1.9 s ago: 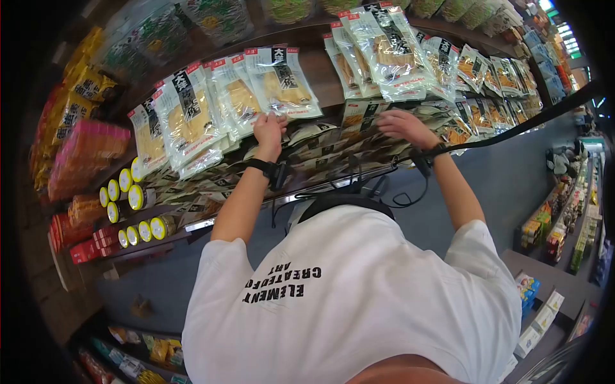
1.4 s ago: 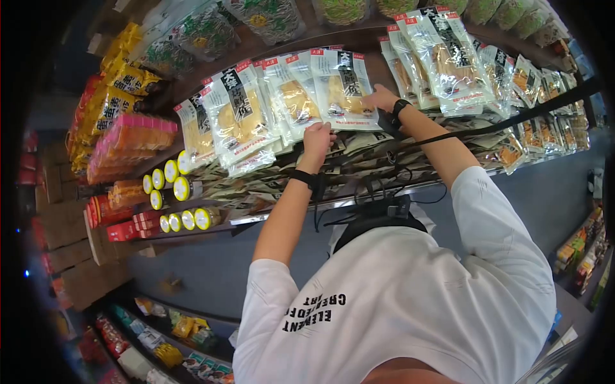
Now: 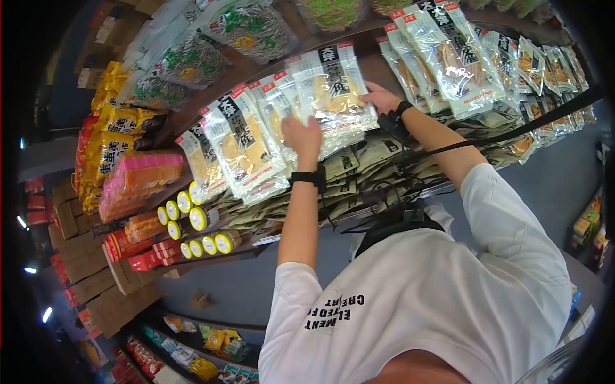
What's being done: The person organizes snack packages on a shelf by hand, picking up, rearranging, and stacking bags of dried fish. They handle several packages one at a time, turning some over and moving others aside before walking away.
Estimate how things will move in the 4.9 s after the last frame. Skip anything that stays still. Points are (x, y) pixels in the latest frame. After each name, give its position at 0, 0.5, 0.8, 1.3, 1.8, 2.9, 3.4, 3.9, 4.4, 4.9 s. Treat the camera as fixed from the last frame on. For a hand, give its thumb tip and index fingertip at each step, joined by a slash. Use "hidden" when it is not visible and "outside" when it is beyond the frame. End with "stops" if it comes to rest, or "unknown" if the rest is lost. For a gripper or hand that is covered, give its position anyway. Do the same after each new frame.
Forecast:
stack of white dried fish fillet bags: (332, 92) (335, 95) (366, 83) (369, 88) (370, 82) (380, 82) (381, 86) (408, 88) (408, 88) hidden
white dried fish fillet bag: (279, 115) (279, 115) (279, 115) (279, 115) (279, 115) (298, 114) (300, 98) (376, 127) (387, 113) (386, 96)
left hand: (315, 119)/(292, 117) (330, 110)/(323, 105) (352, 100)/(344, 96) (358, 108)/(346, 101) (363, 103)/(336, 94) (333, 140)/(321, 114) (292, 129)/(286, 108) (376, 168)/(384, 147) (385, 163)/(384, 141) (365, 123)/(355, 111)
right hand: (358, 96)/(354, 84) (359, 98)/(356, 92) (391, 93)/(394, 79) (401, 102)/(403, 82) (400, 98)/(403, 74) (391, 116)/(378, 102) (370, 93)/(370, 94) (371, 101)/(367, 107) (381, 122)/(382, 119) (404, 106)/(401, 85)

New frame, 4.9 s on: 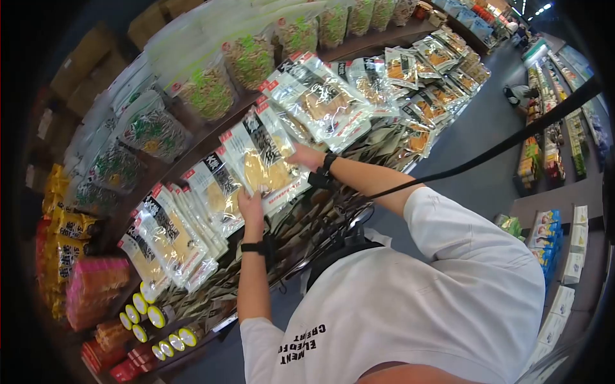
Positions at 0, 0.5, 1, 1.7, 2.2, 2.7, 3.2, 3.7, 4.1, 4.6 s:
white dried fish fillet bag: (261, 159) (252, 150) (254, 155) (261, 150) stops
white dried fish fillet bag: (171, 235) (171, 235) (171, 235) (169, 235) (172, 231) (230, 176) (235, 178) (232, 179) (225, 184) (218, 183)
stack of white dried fish fillet bags: (218, 192) (218, 192) (218, 192) (218, 192) (218, 192) (218, 192) (218, 192) (198, 195) (216, 192) hidden
left hand: (259, 189)/(250, 182) (259, 175)/(244, 168) (243, 181)/(227, 176) (204, 259)/(177, 249) (193, 250)/(177, 232) (247, 206)/(244, 186) (235, 209)/(217, 202) (210, 201)/(199, 204) (213, 196)/(199, 193) (240, 181)/(225, 169)
right hand: (284, 162)/(279, 146) (276, 153)/(270, 135) (277, 172)/(262, 156) (276, 163)/(264, 151) (298, 165)/(290, 148) (300, 164)/(296, 150) (262, 165)/(264, 154) (243, 166)/(248, 151) (235, 171)/(239, 160) (260, 166)/(255, 148)

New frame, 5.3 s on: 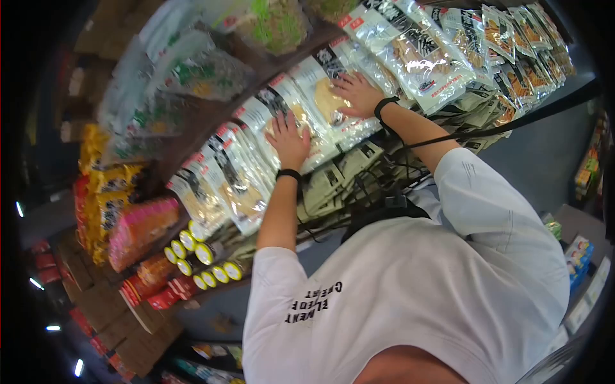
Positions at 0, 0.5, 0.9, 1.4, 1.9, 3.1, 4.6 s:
pile of white dried fish bags: (238, 180) (238, 180) (238, 180) (238, 180) (238, 180) (236, 189) (248, 159)
left hand: (306, 128)/(290, 112) (306, 128)/(289, 113) (300, 146)/(279, 131) (286, 278)/(271, 272) (335, 324)/(320, 322) (313, 338)/(316, 338) (265, 305)/(266, 306)
right hand: (342, 109)/(333, 87) (357, 124)/(351, 93) (433, 133)/(437, 101) (467, 155)/(470, 127) (468, 199)/(467, 192) (274, 234)/(270, 234) (282, 176)/(289, 179)

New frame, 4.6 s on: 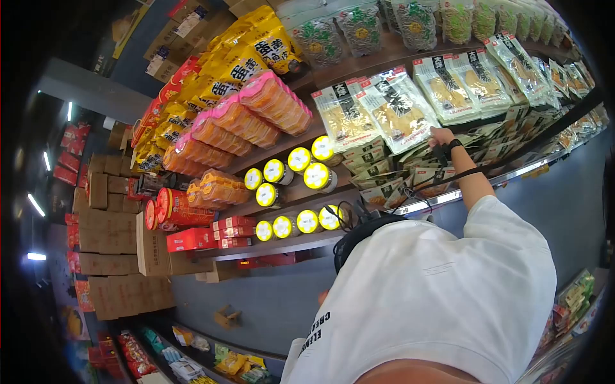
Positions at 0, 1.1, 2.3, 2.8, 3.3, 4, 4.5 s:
pile of white dried fish bags: (398, 110) (401, 107) (396, 102) (455, 92) stops
left hand: (328, 289)/(328, 291) (325, 290)/(325, 290) (345, 301)/(346, 300) (353, 320)/(354, 320) (364, 337)/(365, 337) (362, 349)/(361, 348) (377, 341)/(376, 340)
right hand: (429, 129)/(430, 136) (427, 124)/(417, 123) (406, 123)/(398, 124) (408, 126)/(402, 124) (407, 126)/(406, 116) (495, 159)/(489, 158) (547, 239)/(546, 241)

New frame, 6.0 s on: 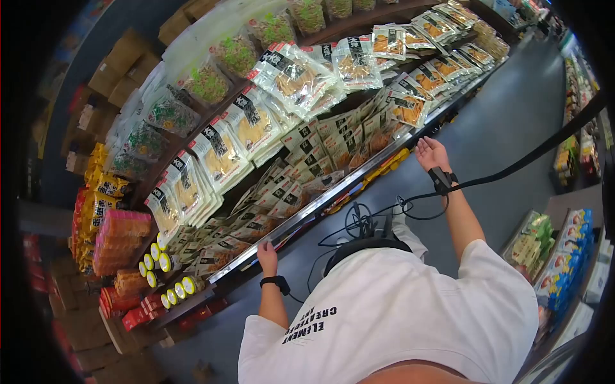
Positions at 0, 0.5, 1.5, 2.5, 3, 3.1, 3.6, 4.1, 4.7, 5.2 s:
bunch of white dried fish strip bags: (293, 79) (293, 79) (288, 82) (275, 86) (285, 88) (300, 79) (384, 53) (359, 54) (355, 55) (350, 56)
white dried fish strip bag: hidden hidden hidden hidden (326, 69) (326, 69) (326, 69) (326, 69) (324, 75) (300, 73)
left hand: (270, 243)/(268, 241) (271, 216)/(263, 215) (274, 94)/(274, 92) (273, 109)/(267, 103) (286, 99)/(282, 95) (293, 88)/(292, 86) (336, 88)/(328, 79) (323, 88)/(317, 78) (313, 89)/(286, 83) (287, 84)/(284, 85)
right hand: (428, 138)/(423, 138) (377, 72)/(369, 76) (310, 79)/(312, 72) (307, 84)/(301, 70) (305, 79)/(300, 78) (318, 72)/(311, 72) (399, 54)/(396, 53) (371, 53)/(369, 54) (365, 54)/(371, 56) (363, 51)/(368, 50)

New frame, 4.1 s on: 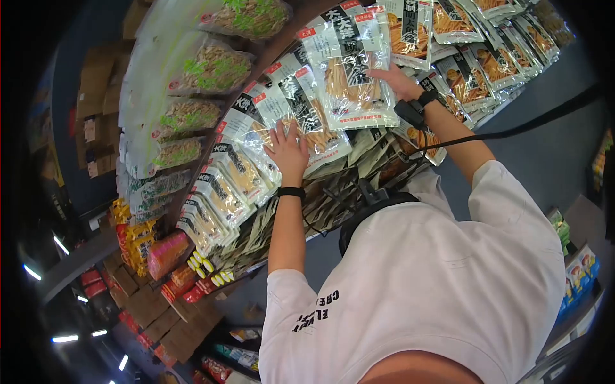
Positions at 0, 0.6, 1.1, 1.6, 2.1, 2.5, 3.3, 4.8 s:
bunch of white dried fish strip bags: (351, 69) (347, 69) (336, 76) (311, 93) (293, 101) (291, 105) (299, 98) (303, 93)
white dried fish strip bag: (306, 120) (300, 121) (267, 131) (266, 134) (261, 141) (257, 140) (262, 141) (254, 135)
left hand: (303, 138)/(293, 123) (292, 137)/(257, 139) (256, 146)/(255, 142) (257, 142)/(258, 145) (253, 142)/(254, 142) (253, 143)/(247, 144) (256, 139)/(252, 139) (279, 127)/(256, 124)
right hand: (369, 71)/(369, 60) (361, 70)/(374, 60) (356, 71)/(368, 52) (331, 79)/(327, 65) (305, 82)/(314, 64) (305, 84)/(314, 65) (300, 84)/(320, 73) (310, 76)/(324, 68)

